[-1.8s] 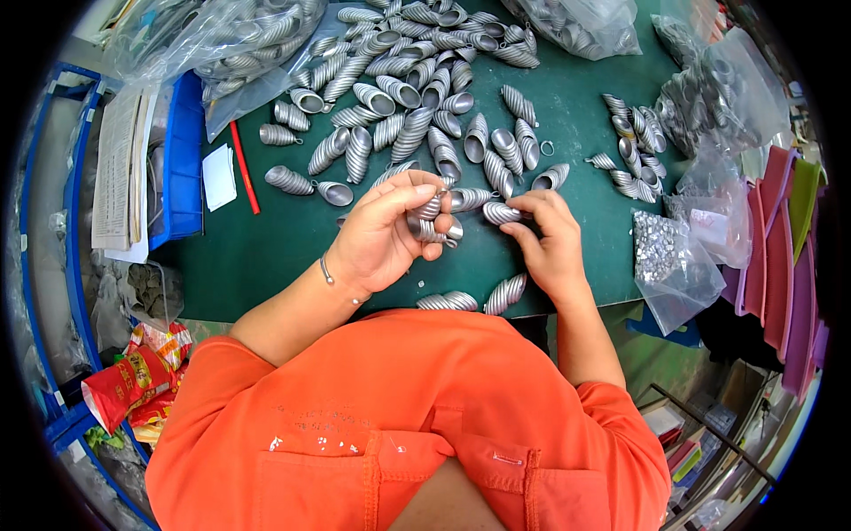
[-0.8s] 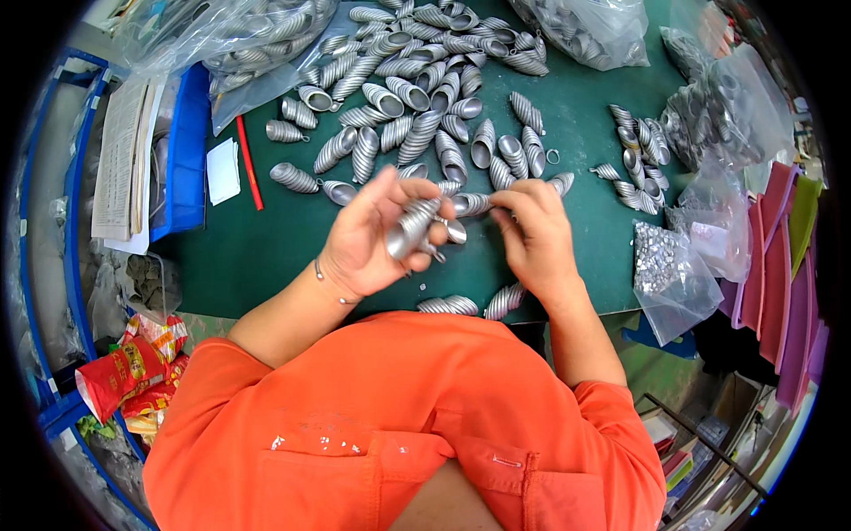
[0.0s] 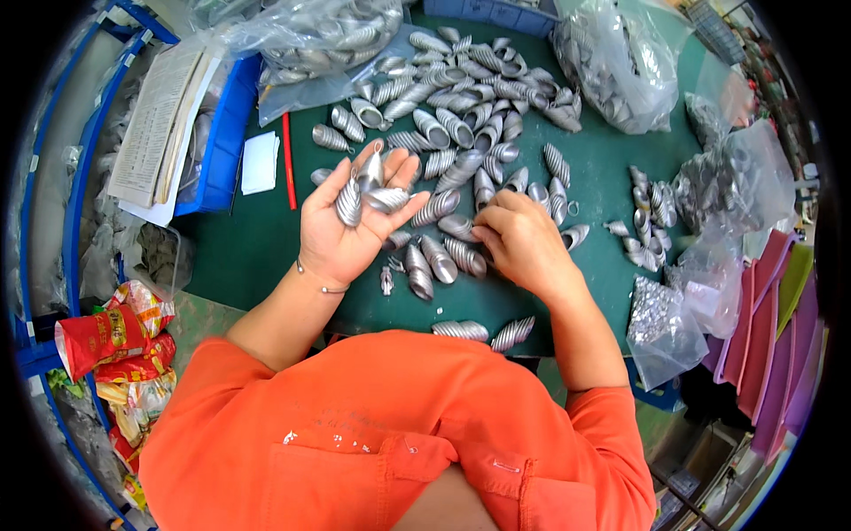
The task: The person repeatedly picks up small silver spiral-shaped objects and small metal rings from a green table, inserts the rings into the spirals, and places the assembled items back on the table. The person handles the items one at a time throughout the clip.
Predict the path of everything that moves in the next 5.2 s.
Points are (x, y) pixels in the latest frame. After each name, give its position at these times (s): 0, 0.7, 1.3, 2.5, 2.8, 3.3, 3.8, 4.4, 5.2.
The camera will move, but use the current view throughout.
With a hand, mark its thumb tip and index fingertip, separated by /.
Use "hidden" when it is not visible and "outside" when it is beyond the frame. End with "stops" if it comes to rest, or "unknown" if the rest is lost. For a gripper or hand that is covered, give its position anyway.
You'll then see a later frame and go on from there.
silver spiral shell: hidden hidden hidden (551, 169) (730, 71) hidden hidden hidden hidden
silver spiral shell: hidden hidden hidden hidden hidden (521, 143) (515, 167) (544, 190) hidden
left hand: (344, 160)/(375, 143) (435, 212)/(438, 197) (472, 201)/(474, 152) (446, 194)/(451, 177) (447, 199)/(451, 184) (447, 201)/(451, 186) (446, 195)/(451, 184) (438, 188)/(443, 179) (434, 182)/(439, 173)
right hand: (484, 226)/(482, 215) (683, 22)/(683, 22) (499, 222)/(497, 181) (566, 162)/(535, 164) (721, 67)/(714, 61) (521, 152)/(530, 140) (513, 180)/(515, 161) (571, 172)/(541, 162) (677, 32)/(680, 23)

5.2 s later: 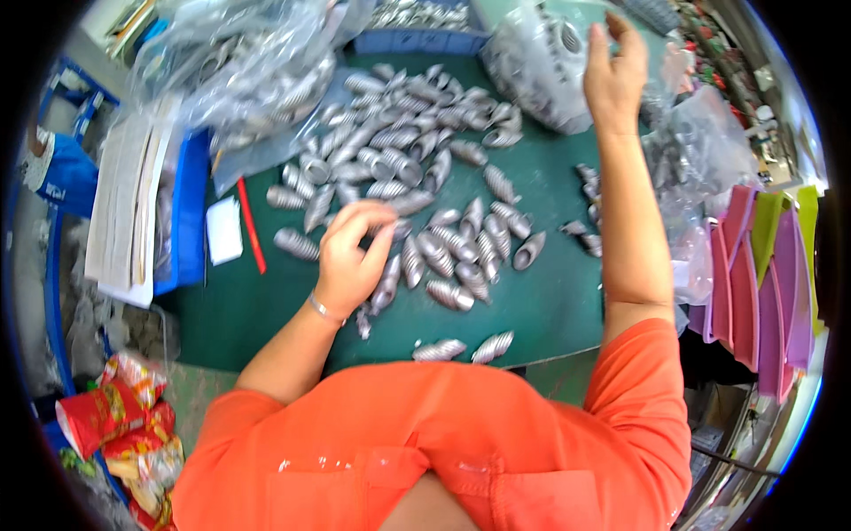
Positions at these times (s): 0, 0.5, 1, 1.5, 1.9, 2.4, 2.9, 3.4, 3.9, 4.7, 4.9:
silver spiral shell: hidden (450, 217) (480, 221) (517, 200) hidden hidden hidden hidden hidden hidden hidden
silver spiral shell: hidden hidden hidden hidden hidden (365, 246) (346, 251) (333, 254) (342, 257) (366, 245) (394, 260)
silver spiral shell: hidden hidden hidden hidden hidden hidden (373, 247) (409, 246) (427, 247) (442, 268) (439, 266)
left hand: (386, 227)/(390, 218) (372, 224)/(376, 215) (367, 241)/(372, 233) (364, 250)/(368, 240) (380, 274)/(374, 251) (371, 253)/(345, 214) (353, 265)/(348, 260) (330, 264)/(323, 239) (340, 255)/(340, 243) (366, 256)/(367, 231) (365, 261)/(394, 261)
right hand: (599, 26)/(602, 16) (454, 223)/(444, 197) (501, 233)/(483, 198) (542, 206)/(526, 190) (535, 115)/(536, 107) (463, 220)/(470, 195) (389, 250)/(378, 243) (412, 263)/(419, 215) (441, 250)/(418, 218) (441, 289)/(448, 240) (439, 288)/(436, 239)

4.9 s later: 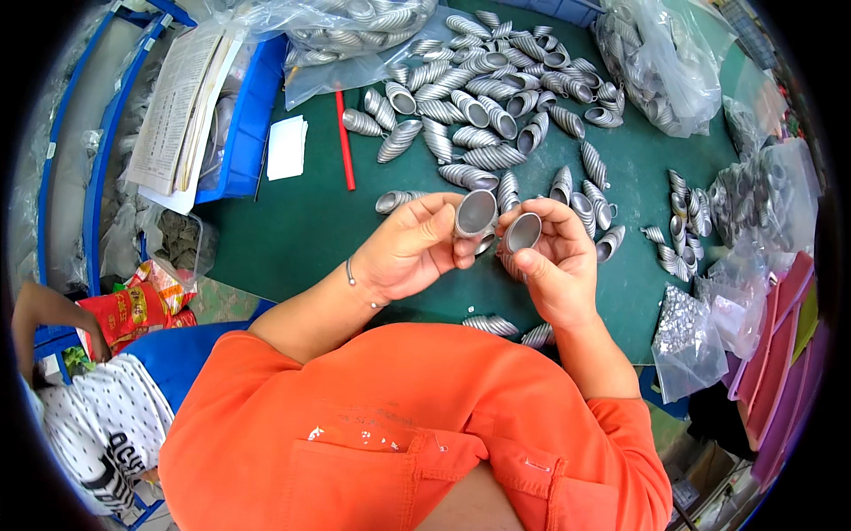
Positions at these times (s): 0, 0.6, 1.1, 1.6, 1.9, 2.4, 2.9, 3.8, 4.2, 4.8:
silver spiral shell: (476, 214) (500, 228) (501, 222) hidden hidden hidden hidden hidden hidden hidden
silver spiral shell: (523, 232) (501, 253) (534, 224) hidden hidden hidden hidden hidden hidden hidden
silver spiral shell: hidden hidden hidden hidden hidden hidden hidden hidden (437, 57) (467, 117)
left hand: (445, 207)/(475, 215) (482, 243)/(484, 209) (472, 224)/(474, 213) (465, 209)/(460, 167) (424, 168)/(414, 140) (375, 146)/(359, 119) (374, 147)/(351, 122) (424, 156)/(395, 124) (427, 149)/(400, 117) (413, 153)/(388, 121)
right hand: (516, 257)/(526, 202) (548, 204)/(489, 205) (489, 244)/(542, 182) (543, 177)/(532, 167) (688, 16)/(696, 1) (488, 124)/(489, 104) (455, 164)/(456, 142) (407, 90)/(415, 65) (441, 87)/(444, 75) (463, 132)/(505, 72)

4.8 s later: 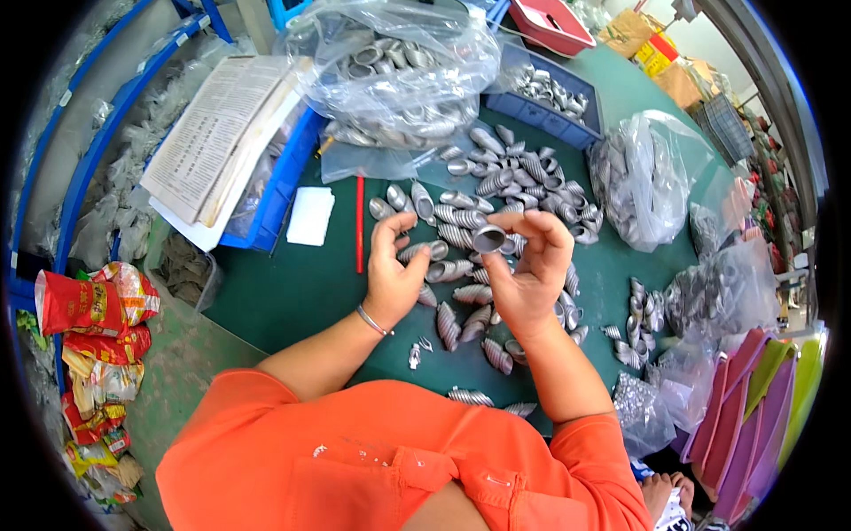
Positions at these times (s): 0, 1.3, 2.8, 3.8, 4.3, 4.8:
silver spiral shell: hidden hidden hidden (533, 232) (589, 178) hidden
left hand: (424, 249)/(409, 217) (424, 251)/(422, 226) (430, 254)/(431, 238) (427, 249)/(428, 234) (429, 252)/(431, 237) (434, 260)/(435, 234)
right hand: (481, 248)/(528, 212) (473, 172)/(469, 155) (453, 165)/(462, 145) (521, 251)/(568, 219) (569, 171)/(571, 158) (485, 217)/(487, 201)

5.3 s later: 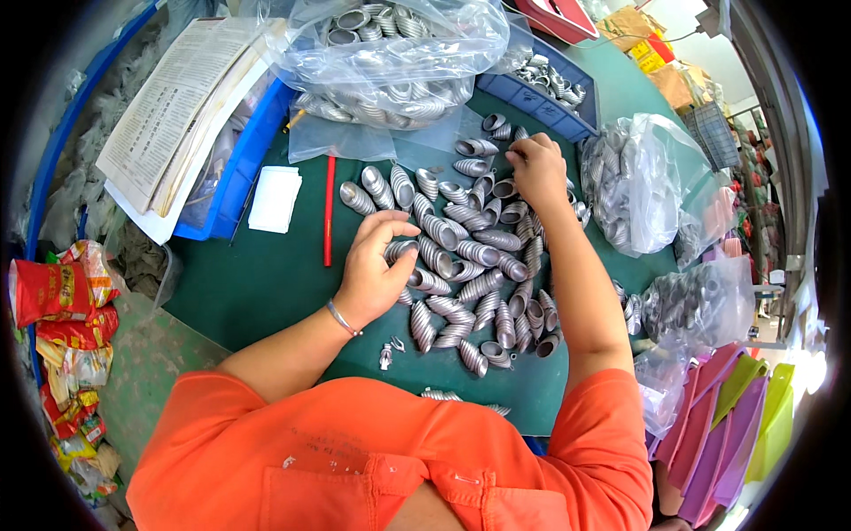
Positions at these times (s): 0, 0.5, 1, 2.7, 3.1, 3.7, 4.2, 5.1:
silver spiral shell: (520, 138) (523, 217) (453, 287) hidden hidden hidden hidden hidden
silver spiral shell: hidden hidden hidden (514, 162) (543, 232) (533, 300) (539, 327) hidden
left hand: (410, 253)/(413, 234) (408, 250)/(411, 232) (450, 306)/(448, 277) unknown
right hand: (510, 151)/(513, 146) (546, 223)/(541, 213) (459, 315)/(490, 270) (522, 171)/(521, 165) (536, 250)/(580, 231) (535, 310)/(534, 289) (534, 337)/(578, 321) (547, 357)/(553, 353)

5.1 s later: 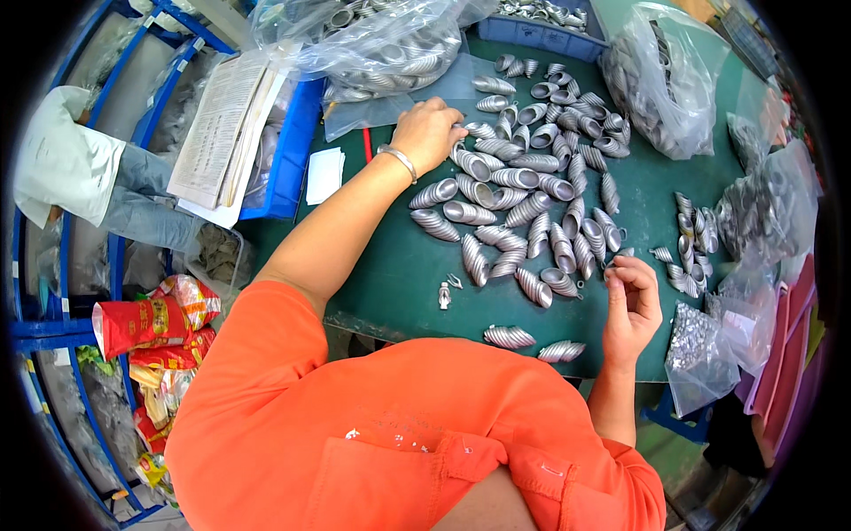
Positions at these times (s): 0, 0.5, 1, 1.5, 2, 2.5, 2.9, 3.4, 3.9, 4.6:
silver spiral shell: hidden (544, 204) (567, 252) (392, 13) hidden hidden hidden hidden hidden hidden
silver spiral shell: hidden hidden hidden hidden (480, 132) (547, 208) (569, 250) (713, 204) hidden hidden
left hand: (458, 132)/(455, 119) (529, 222)/(534, 187) (562, 271)/(561, 193) (400, 32)/(386, 11) (478, 135)/(473, 123) (542, 230)/(557, 185) (563, 260)/(580, 226) (516, 223)/(516, 193) (488, 207)/(487, 180) (486, 190)/(475, 155)
right hand: (613, 279)/(617, 273) (576, 221)/(543, 216) (565, 265)/(581, 244) (594, 258)/(599, 257) (608, 267)/(610, 267) (565, 221)/(551, 202) (564, 257)/(575, 224) (704, 203)/(727, 197) (771, 161)/(770, 142) (525, 132)/(527, 113)

